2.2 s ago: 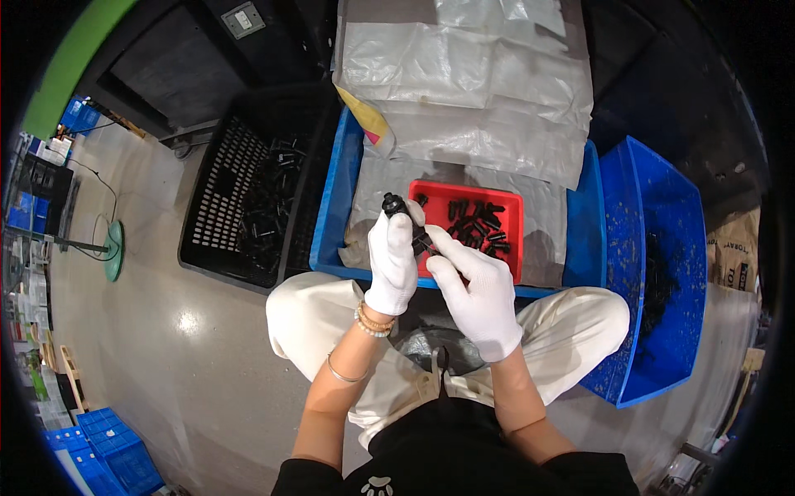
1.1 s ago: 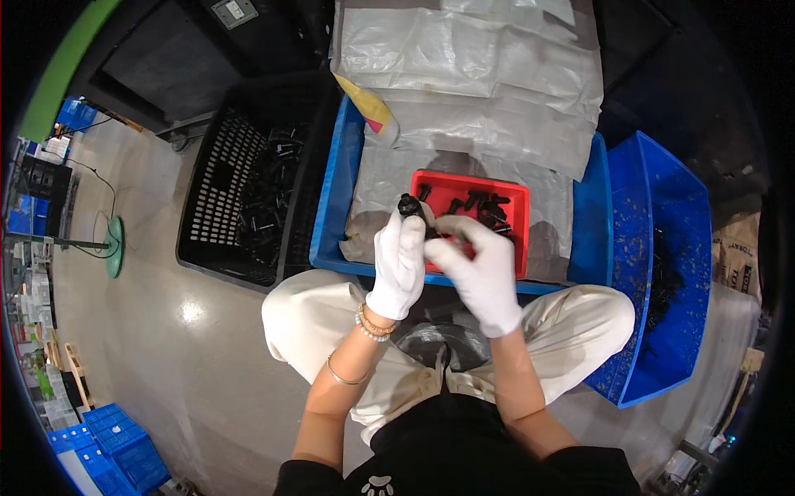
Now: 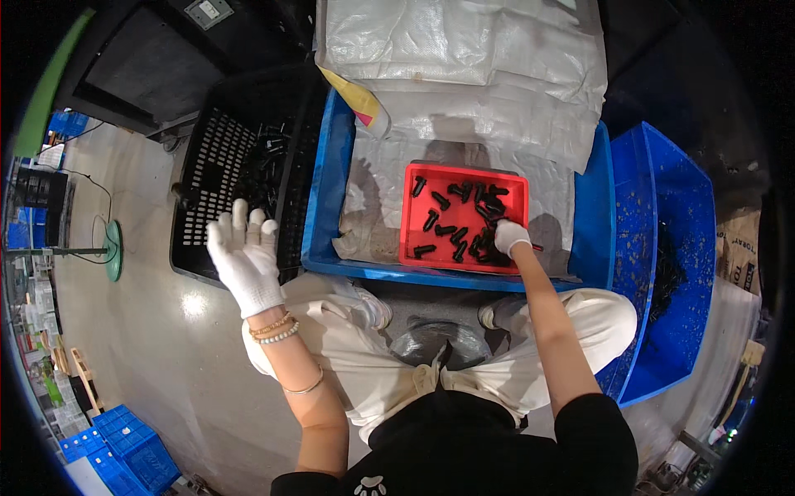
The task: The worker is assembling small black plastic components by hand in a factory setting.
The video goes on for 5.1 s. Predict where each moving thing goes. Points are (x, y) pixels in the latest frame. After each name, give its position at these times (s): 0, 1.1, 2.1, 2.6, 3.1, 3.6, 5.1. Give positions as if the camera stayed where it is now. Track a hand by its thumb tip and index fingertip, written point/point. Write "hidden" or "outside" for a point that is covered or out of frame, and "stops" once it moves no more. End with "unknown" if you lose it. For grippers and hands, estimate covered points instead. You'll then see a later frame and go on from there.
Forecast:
red utility knife: (532, 244) (523, 273) hidden hidden hidden hidden hidden
black plastic fitting: hidden (491, 253) (426, 235) (395, 237) (386, 241) (389, 241) hidden
left hand: (213, 225)/(227, 208) (491, 259)/(477, 251) (422, 220)/(436, 232) (389, 227)/(409, 223) (394, 235)/(388, 227) (387, 233)/(394, 236) (227, 232)/(249, 216)
right hand: (502, 234)/(503, 230) (521, 243)/(525, 250) (441, 242)/(441, 224) (440, 252)/(430, 231) (418, 279)/(418, 247) (427, 274)/(424, 248) (487, 231)/(483, 229)

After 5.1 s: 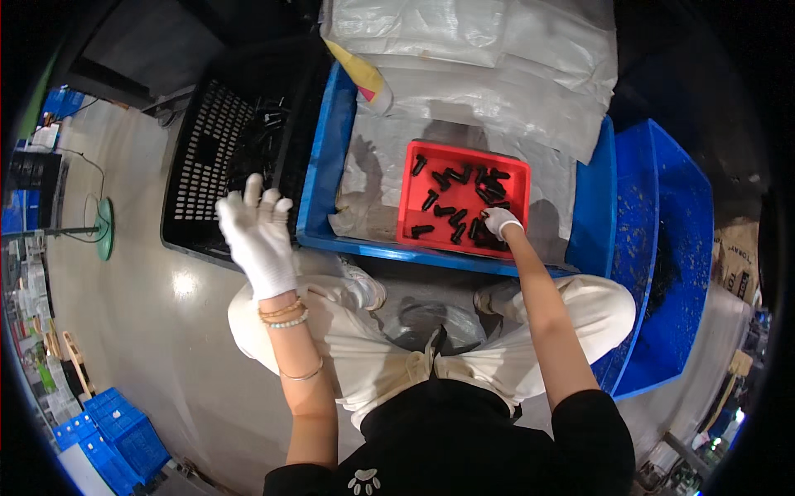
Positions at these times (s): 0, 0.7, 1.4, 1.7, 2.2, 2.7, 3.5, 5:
red utility knife: hidden hidden (527, 281) (489, 289) (414, 259) hidden hidden hidden
black plastic fitting: hidden (462, 196) (407, 193) (385, 204) (381, 225) (380, 234) hidden hidden
left hand: (222, 201)/(246, 185) (397, 203)/(399, 189) (405, 193)/(419, 185) (369, 189)/(405, 214) (356, 225)/(396, 214) (348, 239)/(394, 221) (176, 211)/(192, 196) (375, 196)/(387, 197)
right hand: (489, 215)/(485, 213) (462, 207)/(460, 204) (542, 215)/(524, 251) (497, 241)/(464, 276) (420, 273)/(420, 232) (423, 257)/(422, 228) (476, 222)/(476, 222) (453, 232)/(433, 207)

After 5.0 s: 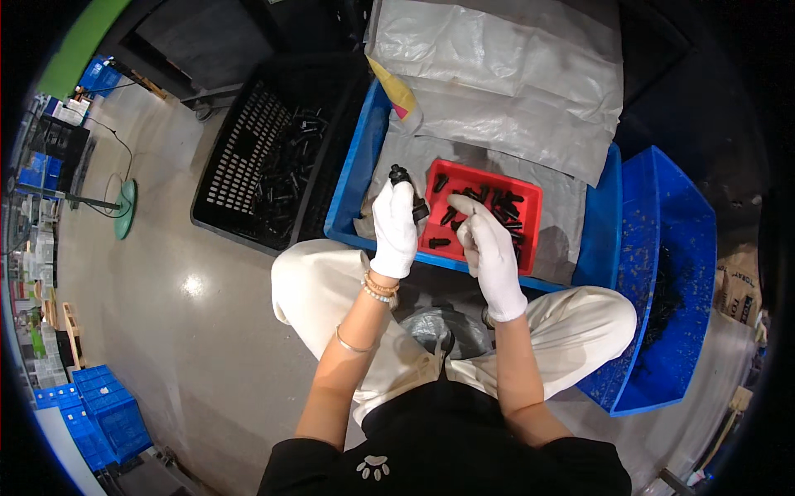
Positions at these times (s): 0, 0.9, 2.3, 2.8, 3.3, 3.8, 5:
red utility knife: hidden hidden (463, 248) (465, 303) (436, 288) (430, 152) (489, 187)
black plastic fitting: (409, 192) (390, 198) hidden hidden hidden hidden hidden
black plastic fitting: (439, 243) (439, 243) (456, 201) (472, 225) (445, 215) hidden hidden
left hand: (406, 186)/(414, 191) (374, 191)/(387, 196) (389, 181)/(390, 169) (458, 218)/(467, 199) (429, 203)/(425, 184) (329, 209)/(322, 183) (441, 194)/(451, 186)
right hand: (470, 216)/(453, 198) (435, 224)/(434, 207) (464, 195)/(454, 208) (486, 212)/(464, 235) (469, 206)/(450, 214) (414, 160)/(415, 155) (476, 175)/(466, 164)

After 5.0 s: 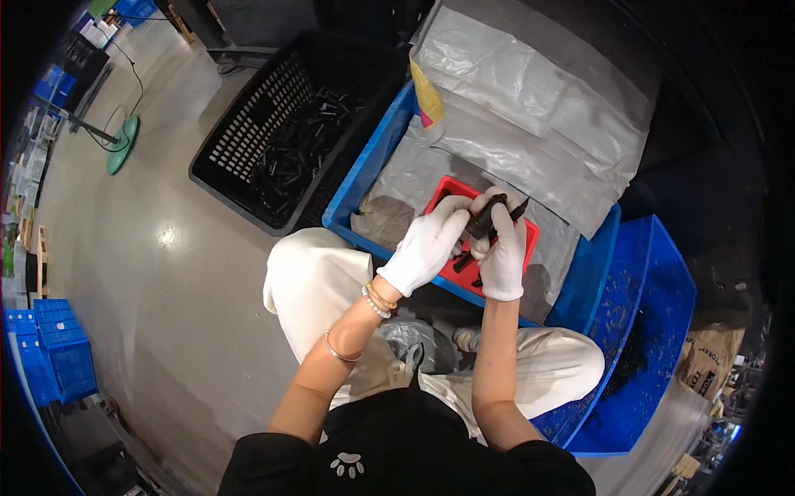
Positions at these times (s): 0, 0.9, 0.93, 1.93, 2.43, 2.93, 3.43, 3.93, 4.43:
red utility knife: (507, 221) hidden hidden hidden (484, 224) (490, 245) (410, 98) hidden hidden
black plastic fitting: hidden hidden hidden (455, 272) (475, 231) (466, 247) (347, 91) hidden hidden
left hand: (462, 216)/(470, 210) (468, 226)/(462, 218) (464, 223)/(458, 220) (417, 213)/(431, 220) (438, 218)/(442, 216) (461, 237)/(463, 226) (422, 202)/(427, 194) (412, 212)/(417, 207) (428, 226)/(435, 227)
right hand: (499, 207)/(491, 193) (488, 232)/(493, 215) (483, 234)/(489, 216) (458, 270)/(453, 268) (473, 226)/(474, 224) (478, 233)/(468, 233) (386, 126)/(387, 88) (459, 257)/(457, 249) (424, 265)/(424, 257)

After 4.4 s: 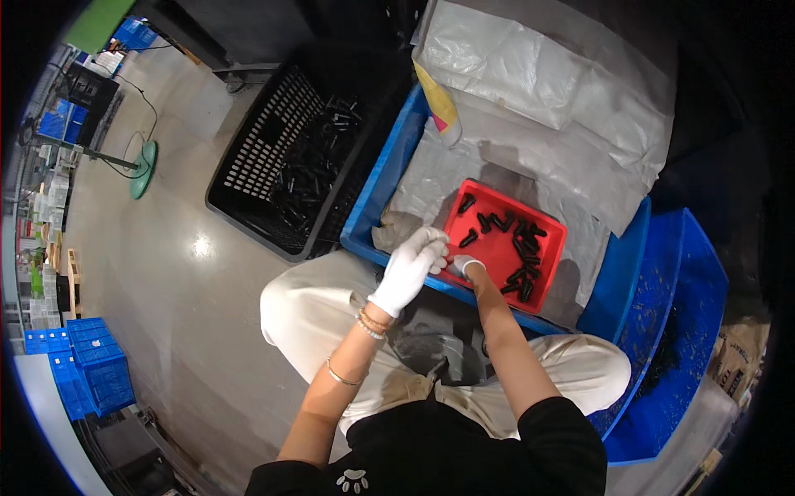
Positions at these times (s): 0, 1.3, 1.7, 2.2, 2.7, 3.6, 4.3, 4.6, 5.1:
red utility knife: hidden (468, 304) (454, 137) hidden hidden (487, 275) (497, 290) (489, 299) (440, 309)
black plastic fitting: (468, 238) (468, 238) (468, 238) (468, 238) (465, 242) (452, 256) (452, 265) (410, 262) (406, 282)
left hand: (438, 243)/(447, 242) (459, 244)/(458, 225) (450, 277)/(436, 265) (445, 286)/(434, 272) (457, 271)/(449, 258) (447, 256)/(461, 241) (454, 279)/(468, 242) (404, 237)/(427, 257) (406, 272)/(413, 250)
right hand: (448, 271)/(448, 262) (504, 242)/(487, 257) (432, 144)/(435, 137) (459, 246)/(458, 232) (471, 233)/(472, 233) (465, 282)/(460, 280) (486, 277)/(464, 258) (483, 311)/(476, 286) (443, 322)/(442, 280)

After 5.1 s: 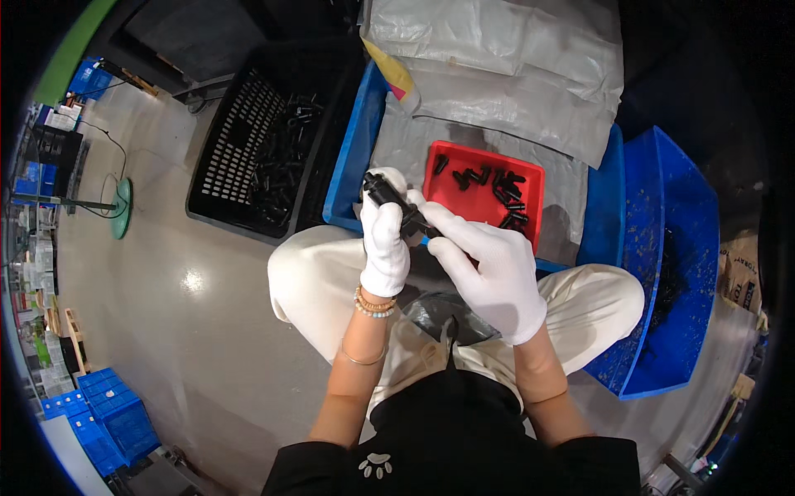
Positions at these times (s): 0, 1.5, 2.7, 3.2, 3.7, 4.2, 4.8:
red utility knife: (435, 233) (494, 222) (493, 225) (496, 240) (501, 266) (496, 266) (486, 267)
black plastic fitting: (441, 164) (441, 164) (465, 217) (462, 233) (454, 251) (435, 231) (443, 243)
left hand: (393, 200)/(397, 186) (237, 164)/(257, 155) (478, 205)/(468, 222) (454, 211)/(465, 236) (446, 224)/(460, 228) (433, 227)/(447, 226) (447, 243)/(449, 232)
right hand: (440, 246)/(430, 203) (493, 227)/(498, 215) (492, 226)/(501, 223) (481, 226)/(480, 214) (515, 216)/(493, 214) (491, 249)/(469, 239) (484, 281)/(486, 236)

